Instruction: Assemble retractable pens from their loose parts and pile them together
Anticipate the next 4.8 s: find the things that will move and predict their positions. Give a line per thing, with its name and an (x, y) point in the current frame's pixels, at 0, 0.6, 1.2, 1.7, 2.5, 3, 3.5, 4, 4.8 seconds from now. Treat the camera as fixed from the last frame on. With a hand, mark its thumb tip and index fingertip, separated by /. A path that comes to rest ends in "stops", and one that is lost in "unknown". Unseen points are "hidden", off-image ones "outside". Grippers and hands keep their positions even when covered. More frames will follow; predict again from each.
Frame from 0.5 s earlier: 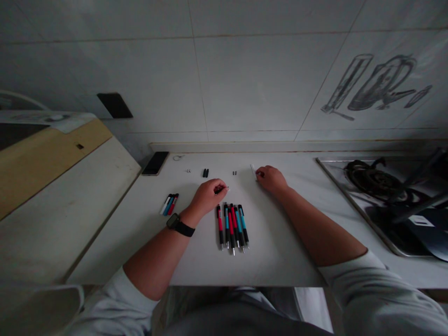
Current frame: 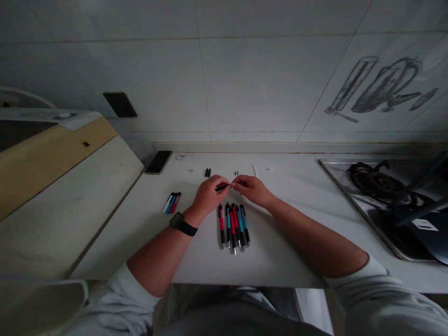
small dark pen connector: (232, 185) (240, 164) (236, 173) stops
right hand: (233, 184)/(233, 187) (244, 162)/(244, 165) (241, 170)/(241, 171) (242, 171)/(239, 170) (239, 175)/(237, 171) (238, 172)/(237, 170) (232, 190)/(230, 189) (276, 154)/(274, 154) (277, 171)/(273, 169)

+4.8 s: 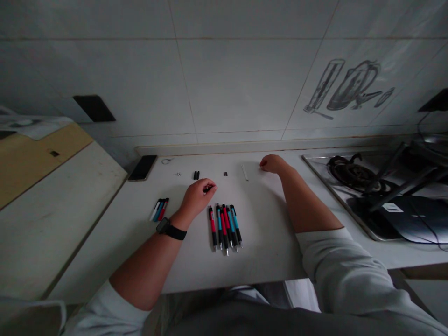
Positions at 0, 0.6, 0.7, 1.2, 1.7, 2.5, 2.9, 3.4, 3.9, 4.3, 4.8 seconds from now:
black pen grip: (208, 189) (211, 189) (211, 189) (214, 188) (218, 182) (217, 181) (216, 183) (218, 182) (219, 183) (217, 186) (216, 186)
silver pen tip: hidden hidden hidden hidden (212, 183) (210, 181) (210, 183) (209, 183) (185, 169) (179, 171) (183, 172)
left hand: (215, 188)/(215, 188) (218, 191)/(216, 186) (219, 191)/(216, 184) (218, 190)/(217, 183) (212, 181)/(209, 191) (209, 179)/(207, 189) (211, 180)/(207, 190) (209, 178)/(208, 191) (187, 169)/(187, 172) (177, 170)/(180, 171) (180, 174)/(183, 175)
right hand: (264, 169)/(261, 167) (255, 156)/(254, 157) (240, 164)/(241, 168) (218, 185)/(223, 193) (222, 177)/(225, 189) (219, 181)/(221, 186) (218, 184)/(220, 184) (220, 184)/(220, 182) (222, 185)/(220, 183) (220, 187)/(218, 186) (220, 188)/(217, 186)

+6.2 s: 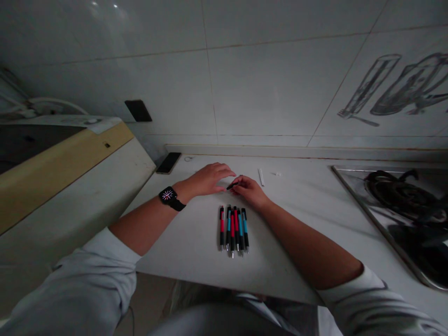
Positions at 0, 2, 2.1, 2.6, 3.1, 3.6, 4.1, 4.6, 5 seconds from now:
turquoise pen barrel: (245, 225) (245, 225) (245, 225) (245, 225) (249, 228) (255, 229) (236, 194) (233, 186) (234, 187)
black pen grip: (232, 185) (216, 174) stops
black pen grip: (246, 240) (246, 240) (246, 240) (246, 240) (251, 239) (258, 235) (246, 197) (246, 188) (246, 189)
left hand: (225, 189)/(235, 178) (214, 180)/(218, 172) (214, 180)/(218, 170) (231, 186)/(233, 183) (227, 193)/(231, 190) (229, 195)/(233, 192) (231, 192)/(233, 192) (226, 186)/(227, 183) (226, 187)/(227, 186)
right hand: (233, 188)/(234, 184) (230, 191)/(230, 182) (231, 190)/(230, 182) (242, 198)/(242, 199) (247, 211)/(246, 209) (246, 211)/(245, 205) (241, 197)/(240, 192) (250, 186)/(248, 191) (249, 187)/(247, 191)

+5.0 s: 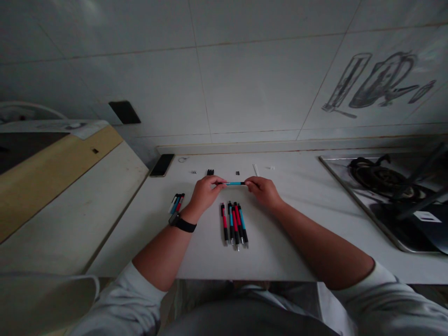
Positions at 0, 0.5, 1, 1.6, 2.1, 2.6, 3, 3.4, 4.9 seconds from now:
turquoise pen barrel: (232, 184) (232, 183) (232, 185) (232, 185) (232, 187) (232, 187) (224, 179) (226, 187) (185, 204)
left hand: (224, 185)/(226, 183) (225, 185)/(226, 183) (224, 185)/(225, 183) (225, 185)/(225, 184) (226, 187)/(227, 185) (226, 187)/(226, 185) (218, 179)/(221, 177) (221, 184)/(225, 185) (190, 197)/(190, 194)
right hand: (247, 182)/(244, 186) (246, 183)/(243, 182) (244, 185)/(242, 189) (243, 189)/(242, 190) (243, 191)/(241, 190) (242, 191)/(240, 189) (246, 187)/(244, 188) stops

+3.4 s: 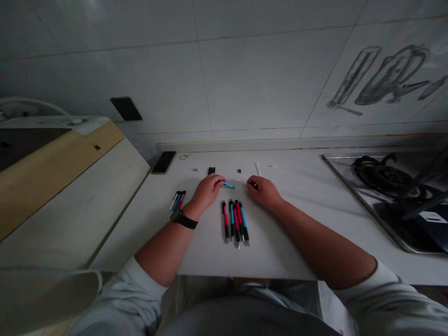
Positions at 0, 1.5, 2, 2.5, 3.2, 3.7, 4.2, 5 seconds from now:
turquoise pen barrel: (227, 185) (187, 201) stops
black pen grip: (253, 184) (254, 186) (255, 183) (241, 188) (231, 188) (227, 189) (224, 187) (223, 187)
white ink refill: (242, 181) (241, 182) (242, 180) (245, 177) (248, 179) (251, 177) (268, 165) (261, 168)
left hand: (222, 182)/(226, 183) (192, 194)/(192, 192) (189, 194)/(190, 191) (242, 195)/(239, 187) (234, 192)/(235, 189) (232, 189)/(232, 190) (229, 188)/(229, 188) (229, 188)/(229, 188)
right hand: (249, 186)/(248, 187) (249, 187)/(247, 188) (249, 184)/(247, 185) (242, 182)/(245, 184) (245, 181)/(247, 181) (248, 178)/(250, 178) (267, 163)/(267, 155) (264, 170)/(261, 169)

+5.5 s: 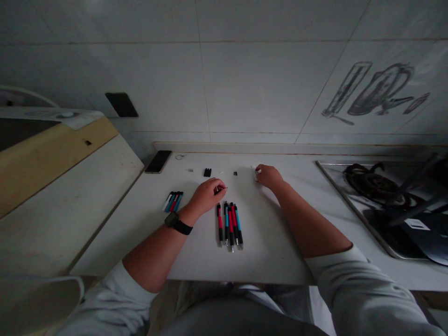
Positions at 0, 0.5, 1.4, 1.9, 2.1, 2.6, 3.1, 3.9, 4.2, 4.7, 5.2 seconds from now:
small white pen part: (222, 174) (222, 174) (221, 173) (225, 182) (242, 191) (283, 173) (276, 170) (275, 169) (274, 169) (273, 169) hidden
right hand: (260, 175)/(257, 172) (262, 169)/(258, 166) (222, 173)/(222, 174) (226, 189)/(224, 189) (247, 197)/(245, 198) (287, 175)/(283, 175) (281, 173)/(276, 170) (277, 173)/(275, 169) (275, 172)/(274, 170) (275, 172)/(273, 169) (255, 163)/(252, 162)

